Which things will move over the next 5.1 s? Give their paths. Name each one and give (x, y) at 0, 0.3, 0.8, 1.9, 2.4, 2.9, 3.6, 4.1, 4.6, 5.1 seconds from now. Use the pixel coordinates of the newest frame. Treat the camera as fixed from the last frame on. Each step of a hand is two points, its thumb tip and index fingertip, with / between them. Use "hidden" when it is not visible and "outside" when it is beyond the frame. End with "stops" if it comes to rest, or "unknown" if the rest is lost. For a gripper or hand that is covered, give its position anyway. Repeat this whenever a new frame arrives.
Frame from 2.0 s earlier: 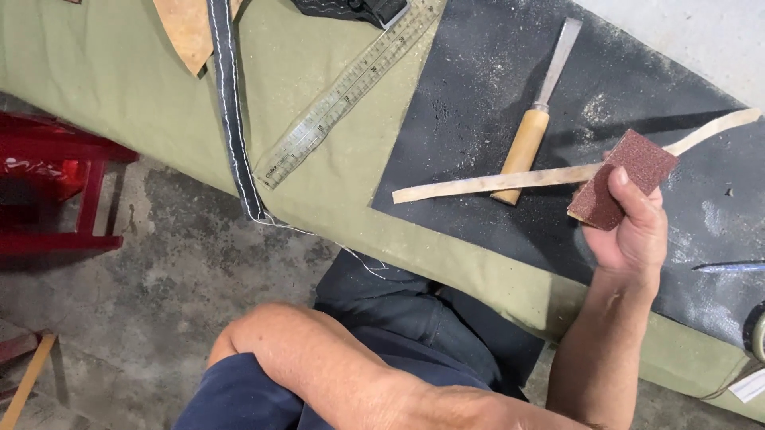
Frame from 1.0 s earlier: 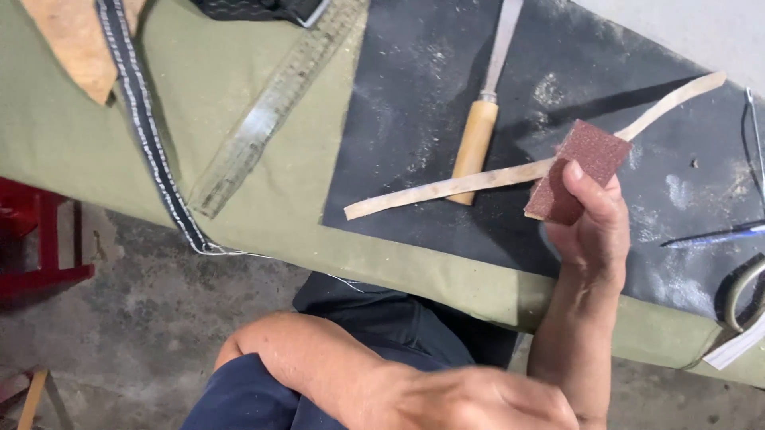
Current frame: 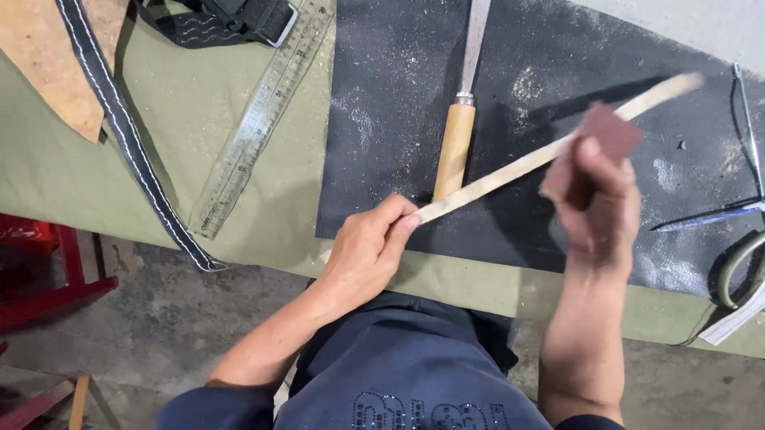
thin beige leather strip: (520, 168) (521, 143) (492, 133) (545, 195) (506, 174) (511, 197) (504, 161) (519, 175) (540, 165) (552, 148)
reddish-brown sandpaper piece: (592, 153) (479, 214) (605, 158) (742, 177) (478, 262) (651, 154) (481, 251) (654, 144) (523, 214) (510, 216)
left hand: (414, 217)/(418, 227) (435, 211)/(438, 221) (404, 217)/(408, 231) (396, 230)/(396, 249) (421, 243)/(417, 246) (396, 265)/(392, 263) (431, 244)/(424, 270) (406, 247)/(415, 267) (437, 245)/(442, 263) (429, 236)/(436, 256)
right hand: (574, 147)/(584, 154) (456, 211)/(467, 197) (594, 157)/(585, 130) (756, 160)/(754, 164) (458, 261)/(467, 236) (634, 152)/(625, 169) (457, 253)/(462, 229) (646, 129)/(630, 150) (502, 207)/(513, 196) (499, 205)/(504, 191)

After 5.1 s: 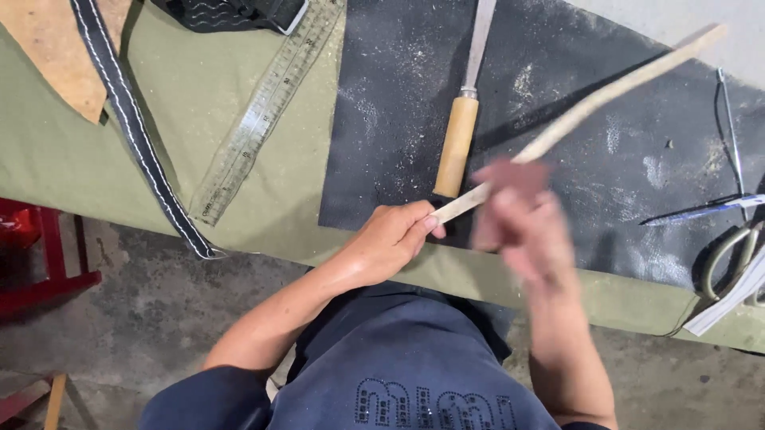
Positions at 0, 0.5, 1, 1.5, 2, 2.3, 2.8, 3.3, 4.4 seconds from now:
thin beige leather strip: (550, 137) (551, 143) (539, 141) (530, 146) (527, 171) (541, 181) (522, 139) (596, 157) (566, 83)
reddish-brown sandpaper piece: (508, 203) (495, 207) (597, 169) (640, 173) (637, 191) (501, 224) (574, 242) (523, 269) (477, 163)
left hand: (429, 221)/(436, 242) (433, 221)/(439, 242) (415, 220)/(426, 238) (415, 228)/(424, 243) (409, 235)/(414, 256) (423, 247)/(429, 263) (424, 229)/(439, 235) (473, 250)/(482, 247) (428, 168)/(421, 178)
right hand: (498, 193)/(502, 180) (483, 197)/(487, 193) (573, 166)/(567, 179) (617, 156)/(605, 181) (619, 179)/(603, 187) (481, 209)/(483, 218) (571, 231)/(560, 231) (509, 265)/(506, 254) (472, 148)/(484, 142)

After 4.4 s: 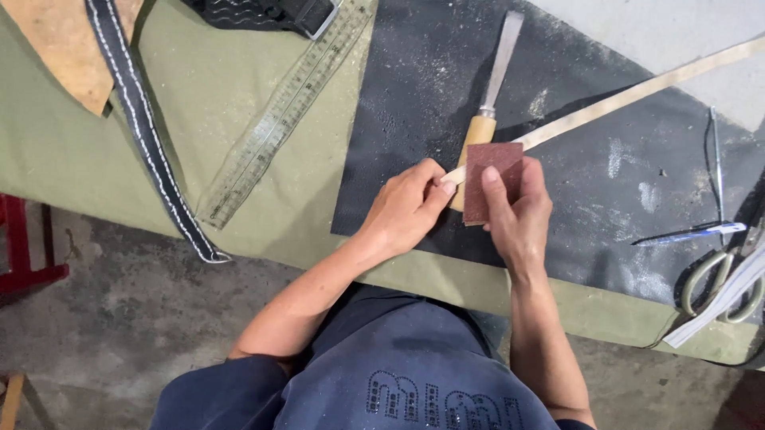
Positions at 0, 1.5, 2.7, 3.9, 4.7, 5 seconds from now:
thin beige leather strip: (586, 116) (562, 95) (548, 114) (579, 139) (576, 136) (574, 136)
reddish-brown sandpaper piece: (493, 183) (508, 155) (530, 202) (484, 204) stops
left hand: (449, 185)/(439, 195) (436, 188)/(428, 210) (428, 212)/(421, 228) (448, 193)/(442, 193) (450, 194)/(438, 192) (445, 196)/(436, 191)
right hand: (490, 168)/(499, 163) (486, 144)/(522, 124) (529, 185)/(554, 170) (470, 184)/(484, 197) (481, 181)/(495, 200) (480, 181)/(497, 198)

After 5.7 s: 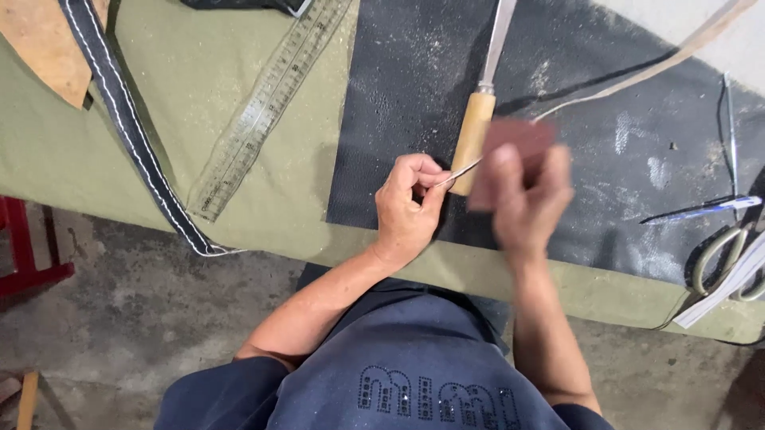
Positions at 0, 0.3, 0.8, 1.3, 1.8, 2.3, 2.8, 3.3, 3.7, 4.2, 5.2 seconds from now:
thin beige leather strip: (580, 99) (560, 67) (580, 106) (585, 106) (581, 114) (595, 112) (600, 112) (573, 88) (616, 101) (625, 125) (607, 161)
reddish-brown sandpaper piece: (510, 164) (541, 152) (579, 164) (518, 189) (514, 197) (534, 203) (500, 169) (555, 141) (489, 194) (490, 207) (484, 209)
left hand: (450, 175)/(437, 173) (451, 175)/(437, 174) (448, 175)/(435, 169) (450, 174)/(436, 171) (455, 175)/(442, 174) (447, 180)/(438, 172) (444, 182)/(429, 166) (446, 182)/(432, 166) (448, 181)/(441, 174) (459, 203)/(453, 204) (443, 205)/(429, 214)
right hand: (503, 151)/(517, 168) (542, 132)/(555, 153) (565, 183)/(585, 182) (499, 202)/(547, 167) (495, 205)/(532, 186) (518, 198)/(532, 199) (495, 158)/(509, 163) (536, 141)/(547, 159) (472, 198)/(495, 174) (472, 206)/(487, 184) (468, 205)/(473, 181)

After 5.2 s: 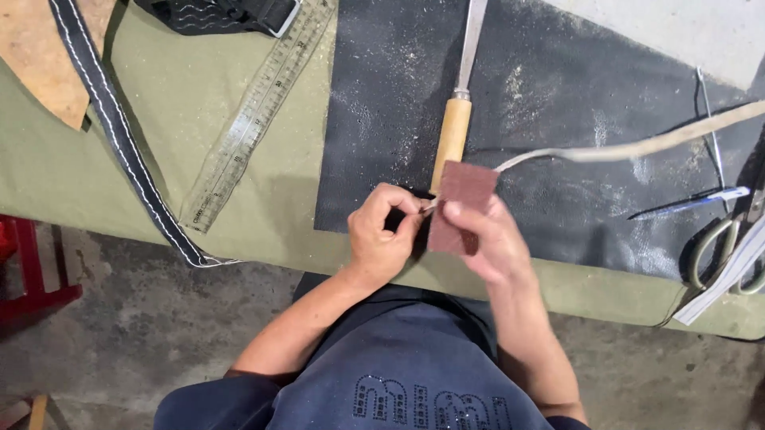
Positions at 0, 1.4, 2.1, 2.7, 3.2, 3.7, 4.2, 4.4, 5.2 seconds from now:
thin beige leather strip: (574, 154) (523, 202) (519, 253) (513, 288) (487, 280) (468, 315) (538, 233) (511, 278) (456, 241)
reddish-brown sandpaper piece: (461, 208) (482, 242) (447, 319) (695, 226) (456, 358) (659, 246) outside (737, 226) (685, 214)
left hand: (423, 206)/(408, 215) (420, 274)/(416, 300) (416, 324)/(413, 347) (378, 364)/(376, 381) (407, 342)/(409, 362) (354, 389)/(354, 407) (347, 287)/(357, 291) (404, 262)/(407, 228) (449, 242)/(475, 251)
right hand: (446, 204)/(450, 181) (467, 243)/(471, 225) (435, 318)/(440, 293) (699, 215)/(701, 217) (449, 367)/(440, 317) (643, 242)/(665, 229) outside (746, 221)/(739, 208) (653, 222)/(677, 229)

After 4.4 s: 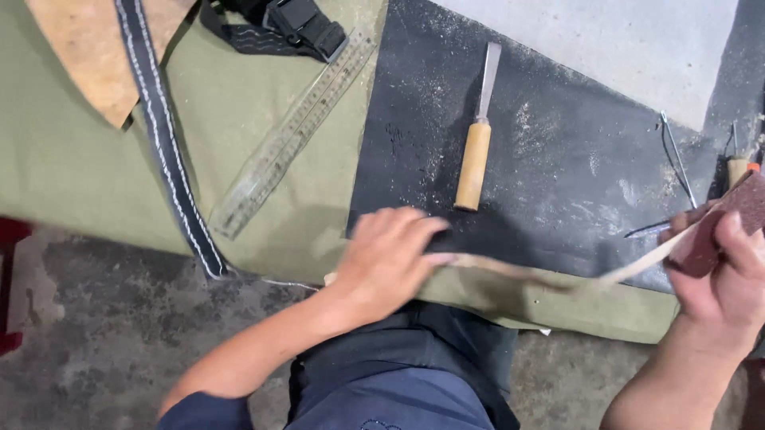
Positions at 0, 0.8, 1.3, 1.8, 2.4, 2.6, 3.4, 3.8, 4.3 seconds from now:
thin beige leather strip: (538, 277) (487, 240) (501, 278) (468, 244) (476, 254) (442, 233) (448, 196) (424, 227) (451, 244)
reddish-brown sandpaper piece: (721, 223) (688, 205) (532, 274) (615, 234) (585, 197) (668, 191) (617, 195) (588, 221) (530, 232)
left hand: (443, 258)/(441, 228) (485, 237)/(502, 253) (502, 277)/(503, 290) (461, 249)/(468, 263) (475, 251)/(476, 269) (443, 236)/(449, 253) (468, 194)/(457, 203) (504, 185)/(492, 145) (499, 210)/(495, 219)
right hand: (728, 218)/(718, 209) (662, 213)/(683, 218) (517, 276)/(515, 255) (602, 230)/(605, 216) (579, 188)/(586, 181) (649, 188)/(642, 174) (612, 182)/(619, 180) (582, 215)/(592, 209) (520, 233)/(517, 215)

